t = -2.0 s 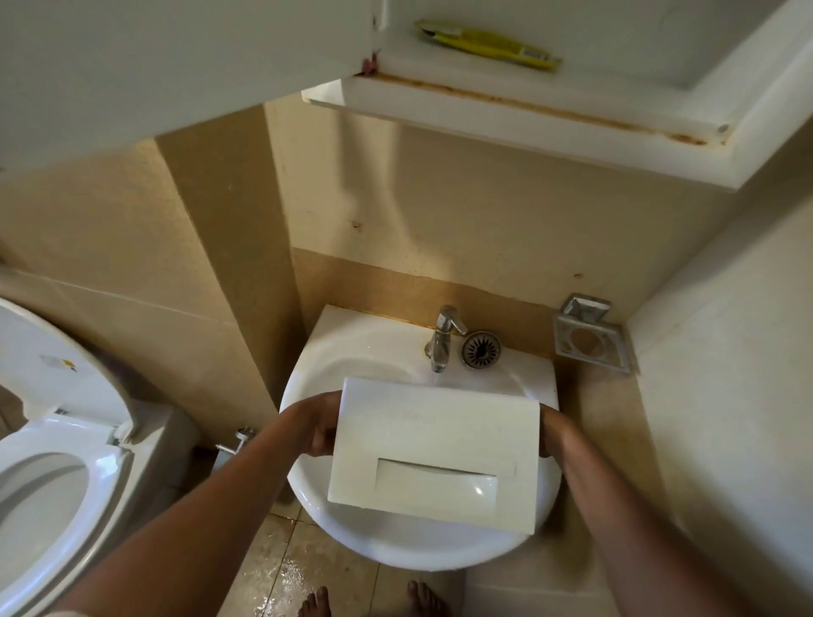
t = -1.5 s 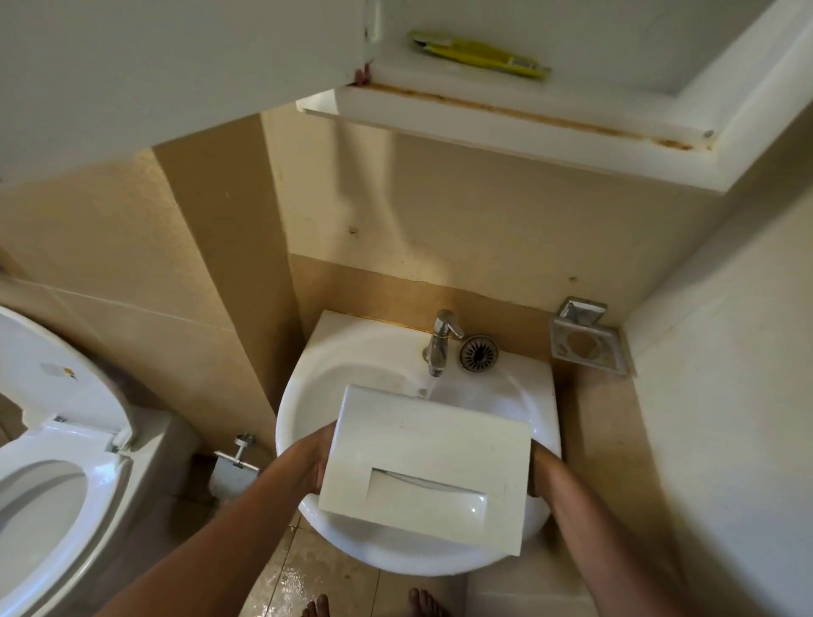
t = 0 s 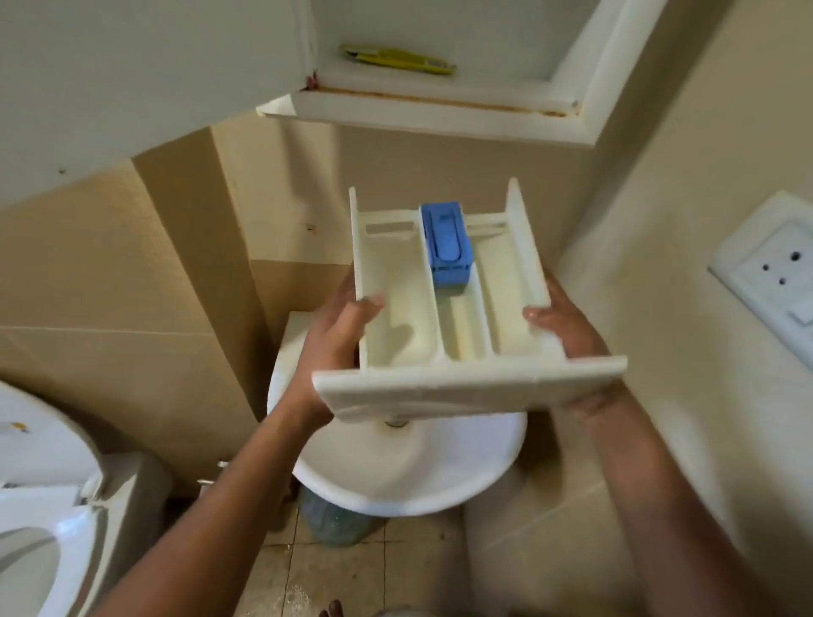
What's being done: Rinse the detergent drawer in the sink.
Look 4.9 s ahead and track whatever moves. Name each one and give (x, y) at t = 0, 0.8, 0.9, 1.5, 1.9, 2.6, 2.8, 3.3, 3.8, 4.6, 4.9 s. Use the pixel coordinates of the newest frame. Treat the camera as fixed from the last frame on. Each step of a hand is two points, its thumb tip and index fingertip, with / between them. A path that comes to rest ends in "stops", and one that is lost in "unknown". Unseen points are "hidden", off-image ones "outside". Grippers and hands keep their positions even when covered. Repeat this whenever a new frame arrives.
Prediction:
white detergent drawer with blue insert: (452, 318) (456, 401) (440, 481) (463, 363) (421, 462) (392, 473) (392, 474) (454, 336) (431, 426) (453, 347) (436, 408)
left hand: (372, 299)/(388, 285) (392, 374)/(403, 379) (395, 468)/(391, 478) (385, 334)/(396, 338) (376, 443)/(368, 452) (454, 402)/(452, 398) (441, 406)/(452, 403) (394, 364)/(405, 356) (375, 443)/(372, 448) (382, 372)/(397, 405) (374, 427)/(380, 441)
right hand: (515, 311)/(512, 269) (504, 385)/(494, 376) (481, 447)/(473, 469) (515, 381)/(512, 393) (476, 439)/(462, 456) (436, 480)/(467, 438) (457, 475)/(452, 456) (521, 386)/(509, 365) (487, 478)/(469, 464) (514, 410)/(503, 373) (490, 477)/(476, 459)

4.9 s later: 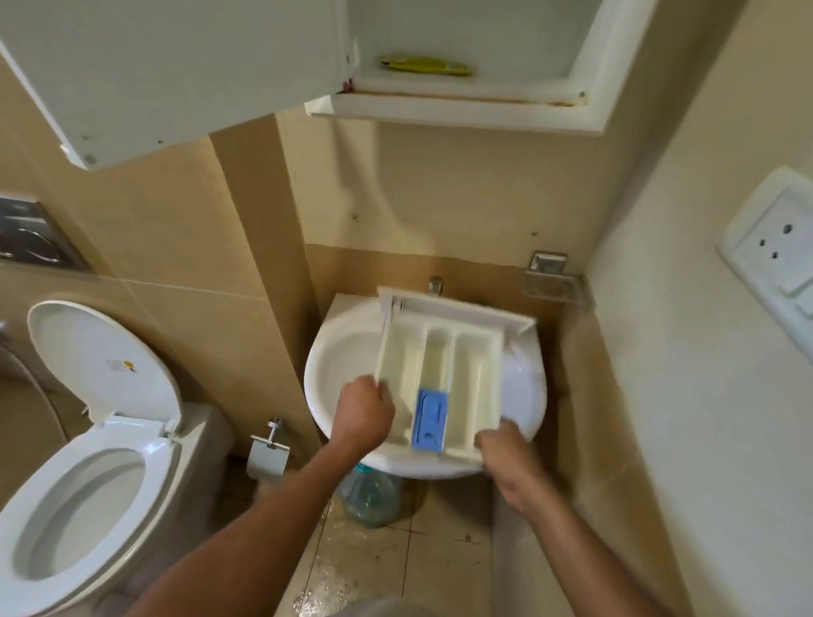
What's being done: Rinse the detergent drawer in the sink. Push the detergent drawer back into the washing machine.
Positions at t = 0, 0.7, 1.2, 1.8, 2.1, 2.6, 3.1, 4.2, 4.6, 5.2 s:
white detergent drawer with blue insert: (440, 374) (383, 418) (221, 542) outside outside outside hidden hidden hidden hidden
left hand: (381, 382)/(384, 394) (330, 389)/(324, 398) (174, 464)/(179, 463) outside outside unknown
right hand: (483, 444)/(475, 428) (446, 399)/(451, 383) (258, 464)/(267, 453) outside outside outside outside unknown

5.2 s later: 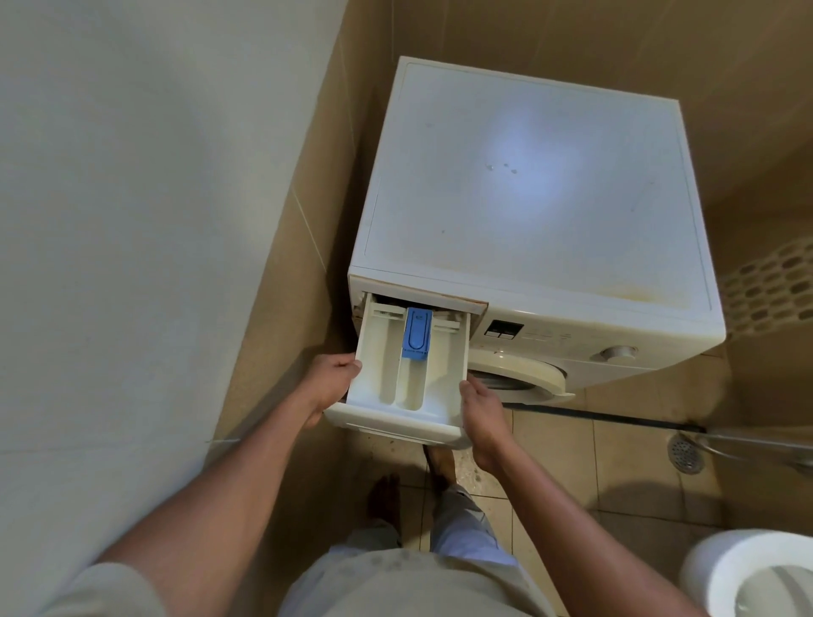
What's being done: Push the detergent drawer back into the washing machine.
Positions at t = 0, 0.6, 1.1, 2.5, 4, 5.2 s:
white detergent drawer with blue insert: (410, 370) (411, 347) (411, 349) (412, 314) (409, 343) (415, 318)
left hand: (357, 367)/(355, 358) (364, 340)/(362, 335) (355, 341)/(367, 355) (411, 309)/(400, 312) (404, 361)/(395, 360) (413, 302)/(404, 308)
right hand: (466, 385)/(460, 374) (464, 357)/(458, 350) (462, 372)/(445, 388) (422, 313)/(416, 320) (420, 372)/(413, 376) (430, 311)/(417, 323)

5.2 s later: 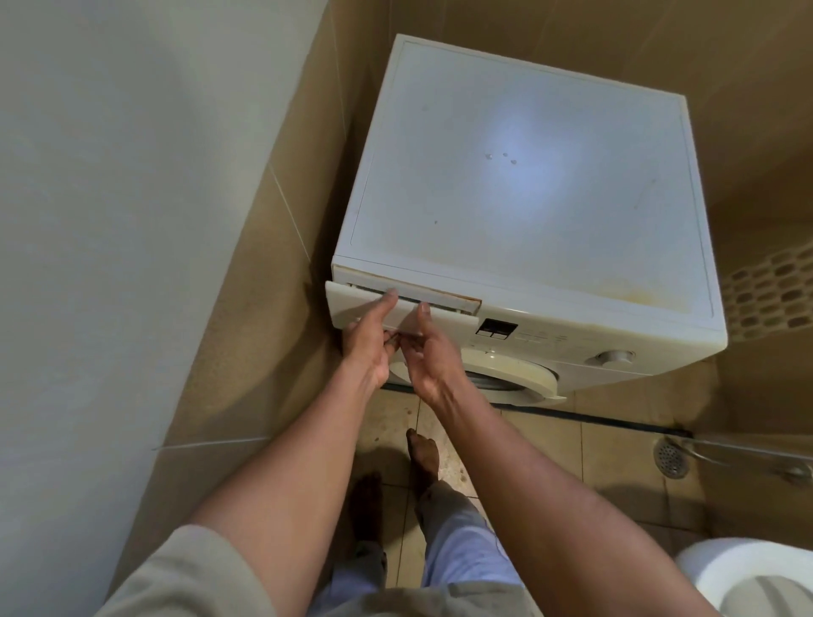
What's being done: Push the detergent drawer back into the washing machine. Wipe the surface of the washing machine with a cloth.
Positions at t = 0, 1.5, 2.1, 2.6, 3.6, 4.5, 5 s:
white detergent drawer with blue insert: (403, 313) (399, 328) (406, 305) (428, 315) stops
left hand: (401, 296)/(392, 302) (394, 338)/(384, 340) (401, 281)/(396, 288) (418, 324)/(402, 329) outside unknown
right hand: (419, 307)/(404, 319) (413, 351)/(405, 355) (420, 291)/(404, 308) (424, 308)/(429, 337) outside unknown

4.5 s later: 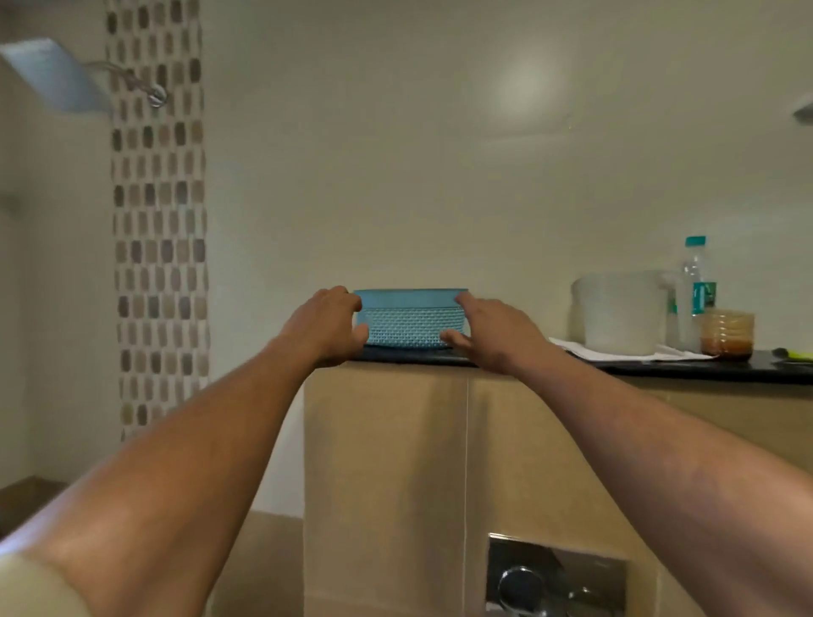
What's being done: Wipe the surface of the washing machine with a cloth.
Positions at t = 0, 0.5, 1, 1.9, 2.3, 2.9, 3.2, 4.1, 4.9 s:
left hand: (365, 323)/(356, 300) (396, 318)/(350, 282) (388, 320)/(352, 288) unknown
right hand: (443, 331)/(458, 302) (403, 322)/(459, 275) (406, 325)/(453, 279) unknown

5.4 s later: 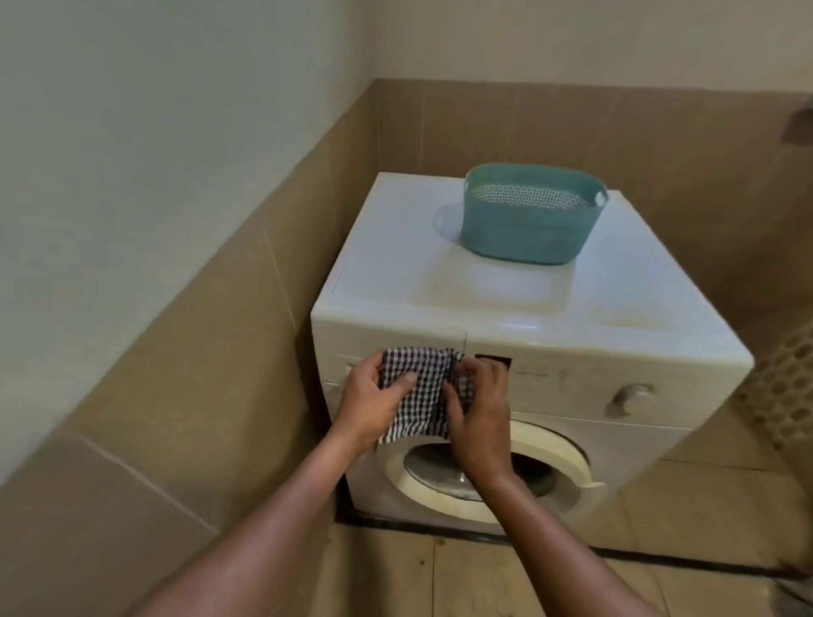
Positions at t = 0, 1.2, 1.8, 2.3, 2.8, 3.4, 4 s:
black and white checkered cloth: (422, 389) (349, 379) (341, 389) (406, 397) (377, 391) (389, 393) (324, 357)
left hand: (410, 373)/(409, 357) (342, 392)/(340, 372) (330, 398)/(315, 360) (351, 408)/(336, 377) (330, 409)/(310, 369) (328, 413)/(327, 377) (304, 396)/(309, 373)
right hand: (449, 386)/(459, 362) (339, 389)/(333, 358) unknown

